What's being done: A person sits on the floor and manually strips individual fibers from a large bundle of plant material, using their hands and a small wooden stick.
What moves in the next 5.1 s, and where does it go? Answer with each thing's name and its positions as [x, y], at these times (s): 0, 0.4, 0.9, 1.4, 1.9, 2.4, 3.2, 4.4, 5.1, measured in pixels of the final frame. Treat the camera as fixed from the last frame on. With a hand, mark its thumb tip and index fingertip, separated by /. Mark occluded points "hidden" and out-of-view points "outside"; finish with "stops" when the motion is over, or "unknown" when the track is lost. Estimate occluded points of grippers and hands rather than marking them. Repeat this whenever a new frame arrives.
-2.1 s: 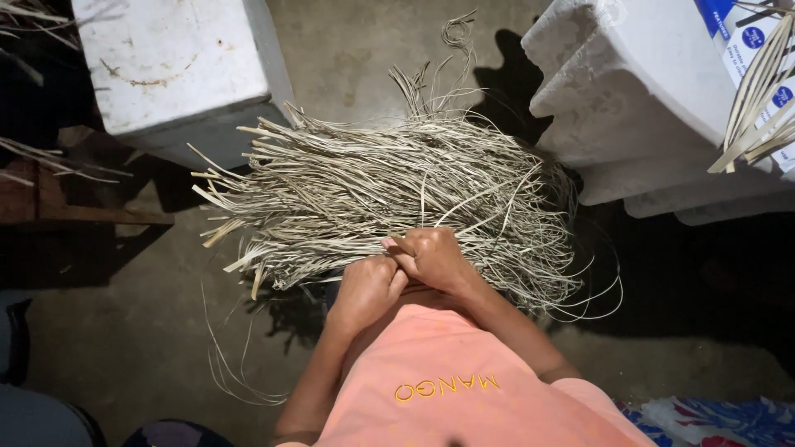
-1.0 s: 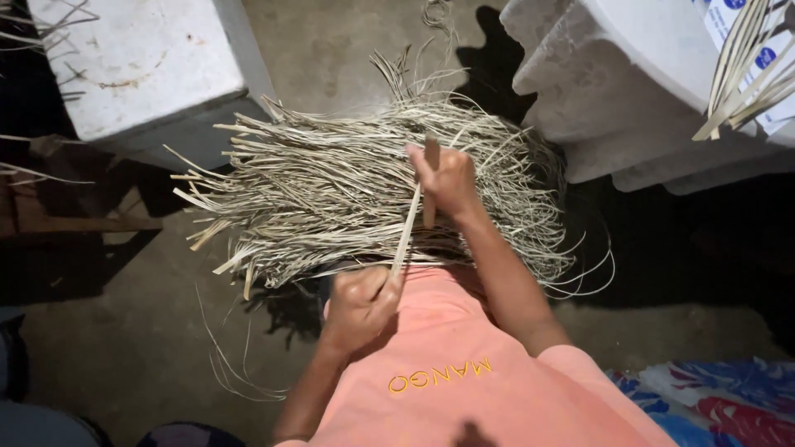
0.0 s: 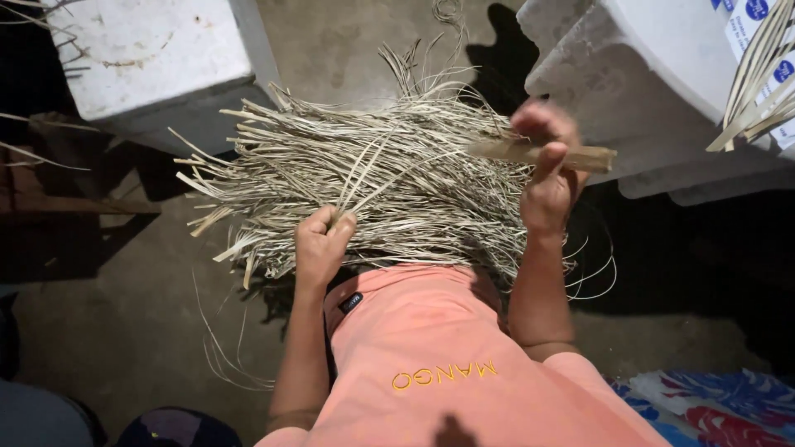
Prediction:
small flat wooden stick: [544, 154] [425, 208] [423, 209] [410, 238] [408, 229] [403, 231] [417, 235] [413, 232] [408, 239]
small bunch of pale fiber strips: [366, 184] [381, 192] [401, 198] [412, 194] [416, 193] [416, 199] [421, 205] [425, 201] [421, 211]
left hand: [351, 219]/[344, 237] [363, 220]/[360, 237] [385, 239]/[382, 257] [392, 247]/[383, 263] [394, 246]/[390, 252] [401, 255]/[390, 262] [405, 253]/[398, 264] [401, 247]/[398, 254] [393, 250]/[395, 254]
right hand: [557, 147]/[527, 105] [415, 181]/[400, 191] [420, 184]/[416, 178] [392, 218]/[396, 232] [385, 223]/[411, 235] [383, 219]/[409, 237] [398, 230]/[416, 241] [393, 226]/[416, 240] [389, 235]/[408, 245]

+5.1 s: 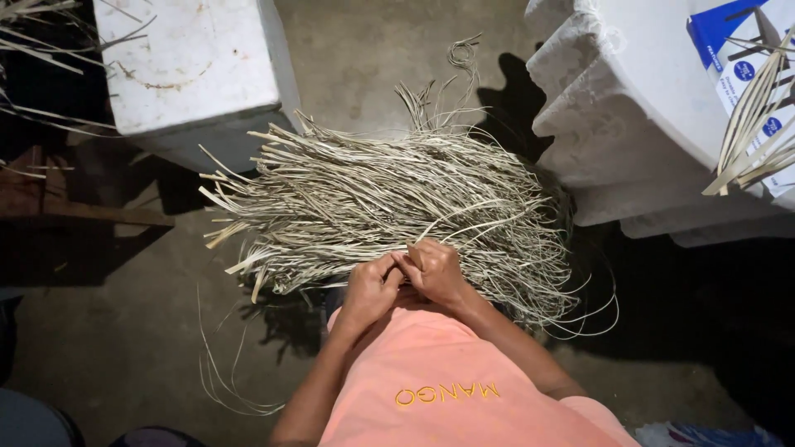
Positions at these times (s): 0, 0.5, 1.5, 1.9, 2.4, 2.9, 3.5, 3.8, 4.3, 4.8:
small flat wooden stick: [415, 260] [415, 257] [413, 252] [414, 251] [416, 251] [416, 250] [417, 257] [428, 247] [492, 212] [485, 210]
small bunch of pale fiber strips: [429, 233] [430, 232] [432, 228] [432, 228] [433, 229] [434, 228] [437, 230] [440, 226] [461, 248] [461, 252]
left hand: [400, 270]/[402, 274] [399, 270]/[401, 271] [401, 270]/[403, 259] [401, 270]/[401, 259] [402, 270]/[401, 259] [401, 269]/[402, 260] [413, 276]/[409, 277] [420, 268]/[413, 283] [428, 305]/[422, 319] [378, 296]/[374, 291]
right hand: [397, 255]/[414, 265] [398, 251]/[417, 263] [396, 247]/[406, 246] [396, 246]/[409, 250] [397, 246]/[413, 256] [398, 246]/[415, 257] [403, 246]/[421, 260] [409, 238]/[433, 257] [484, 182]/[485, 199] [481, 203]/[488, 212]

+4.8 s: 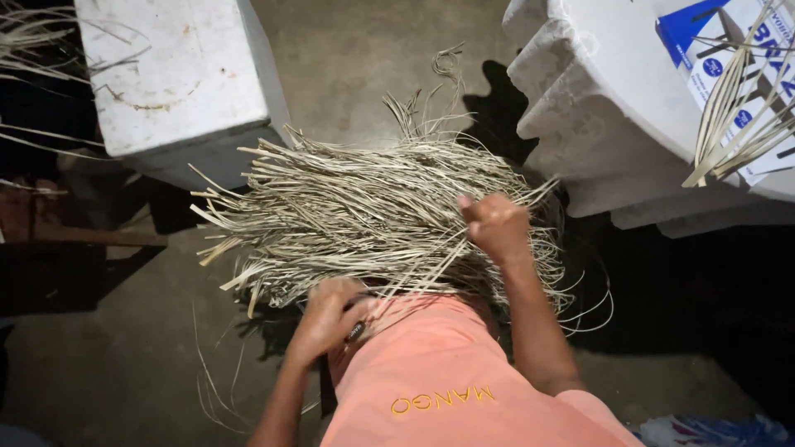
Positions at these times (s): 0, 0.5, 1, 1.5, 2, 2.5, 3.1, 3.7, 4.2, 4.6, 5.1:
small flat wooden stick: [472, 215] [424, 244] [427, 244] [444, 236] [491, 209] [414, 258] [453, 209] [422, 259] [424, 251] [497, 201] [402, 263]
small bunch of pale fiber strips: [450, 257] [429, 252] [421, 255] [431, 261] [436, 255] [406, 267] [428, 252] [400, 263] [408, 260] [437, 261] [400, 275]
left hand: [370, 304]/[367, 299] [427, 270]/[421, 283] [420, 270]/[417, 285] [424, 284]/[423, 301] [403, 306]/[405, 320] [404, 283]/[402, 288] [408, 292]/[412, 307] [384, 270]/[389, 275] [398, 275]/[407, 281] [395, 316]/[400, 327] [400, 289]/[397, 297]
right hand: [467, 207]/[475, 216] [412, 238]/[435, 250] [412, 232]/[429, 249] [423, 216]/[444, 236] [476, 185]/[482, 195] [390, 257]/[409, 266] [432, 178]/[450, 197] [400, 250]/[395, 245] [402, 233]/[417, 252] [481, 172]/[500, 183] [379, 259]/[402, 266]

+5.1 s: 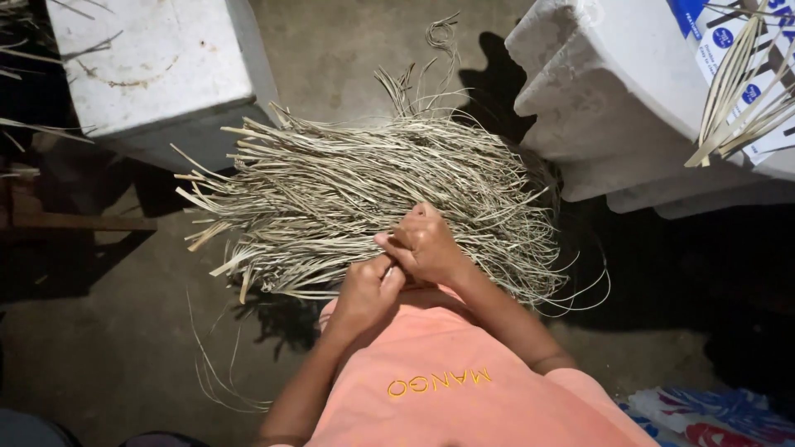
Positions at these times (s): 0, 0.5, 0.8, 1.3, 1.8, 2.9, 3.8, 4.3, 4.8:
small flat wooden stick: [400, 246] [401, 243] [466, 188] [413, 228] [518, 218] [404, 233] [455, 171] [396, 228] [404, 213]
small bunch of pale fiber strips: [397, 258] [399, 261] [427, 240] [407, 256] [399, 240] [391, 237] [386, 220] [390, 236] [398, 237]
left hand: [398, 272]/[395, 281] [398, 276]/[397, 290] [391, 298]/[391, 316] [414, 277]/[403, 257] [360, 251]/[362, 251] [390, 254]/[390, 251] [367, 249]/[365, 259] [388, 248]/[389, 252] [394, 251]/[397, 257]
right hand: [376, 242]/[400, 249] [384, 225]/[403, 238] [447, 157]/[469, 166] [398, 232]/[423, 239] [494, 185]/[510, 215] [382, 218]/[395, 234] [444, 157]/[450, 129] [373, 205]/[394, 223] [383, 191]/[404, 211]

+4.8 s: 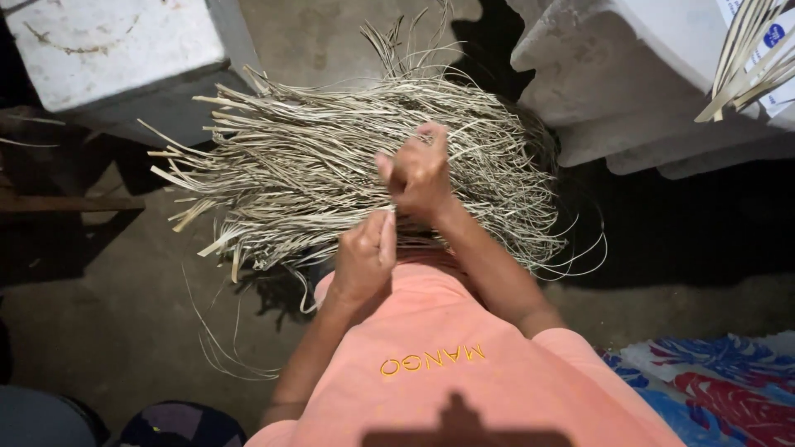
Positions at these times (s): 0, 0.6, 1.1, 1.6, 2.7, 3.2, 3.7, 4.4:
small flat wooden stick: [399, 181] [454, 158] [412, 201] [462, 148] [420, 186] [415, 200] [457, 174] [392, 189]
small bunch of pale fiber strips: [393, 206] [389, 192] [395, 219] [386, 195] [370, 215] [383, 203] [383, 167] [385, 205]
left hand: [389, 222]/[393, 228] [365, 223]/[373, 228] [385, 232]/[392, 241] [362, 237]/[367, 245] [350, 235]/[331, 201] [375, 213]/[372, 217] [353, 197]/[360, 203] [384, 218]/[379, 226]
right hand: [376, 158]/[398, 178] [445, 127]/[435, 122] [396, 171]/[403, 192] [454, 116]/[450, 112] [398, 151]/[418, 171] [386, 169]/[410, 197] [475, 140]/[447, 152] [368, 175]/[394, 198]

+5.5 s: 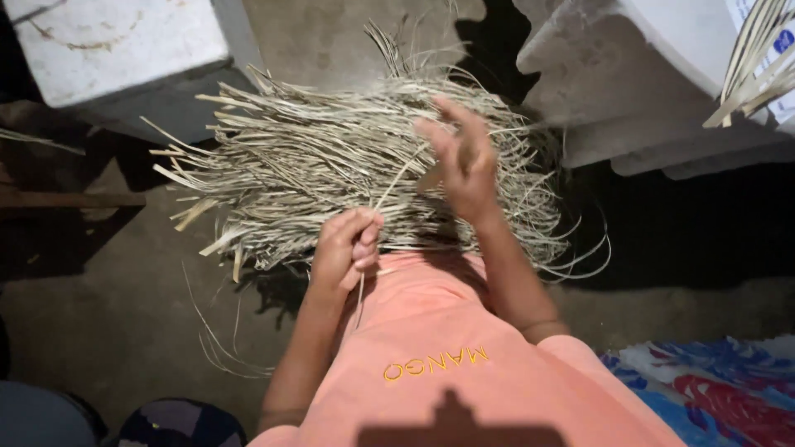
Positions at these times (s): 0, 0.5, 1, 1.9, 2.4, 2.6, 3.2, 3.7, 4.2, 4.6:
small flat wooden stick: [446, 165] [409, 198] [473, 134] [481, 139] [406, 208] [400, 208] [431, 173] [433, 170] [523, 132] [403, 219]
small bunch of pale fiber strips: [386, 194] [386, 207] [414, 210] [403, 214] [385, 218] [391, 221] [402, 194] [417, 193] [392, 202] [391, 222]
left hand: [366, 212]/[379, 218] [374, 209]/[383, 215] [376, 258]/[387, 271] [359, 265]/[362, 271] [379, 227]/[372, 240] [386, 230]/[379, 246] [400, 202]/[390, 173] [415, 202]/[410, 218] [343, 241]/[349, 253] [380, 221]/[380, 230]
right hand: [443, 132]/[438, 102] [394, 198]/[382, 193] [467, 104]/[470, 124] [475, 99]/[499, 106] [379, 193]/[387, 199] [370, 188]/[392, 204] [413, 143]/[427, 167] [418, 135]/[428, 161] [519, 100]/[520, 120] [379, 192]/[393, 208]

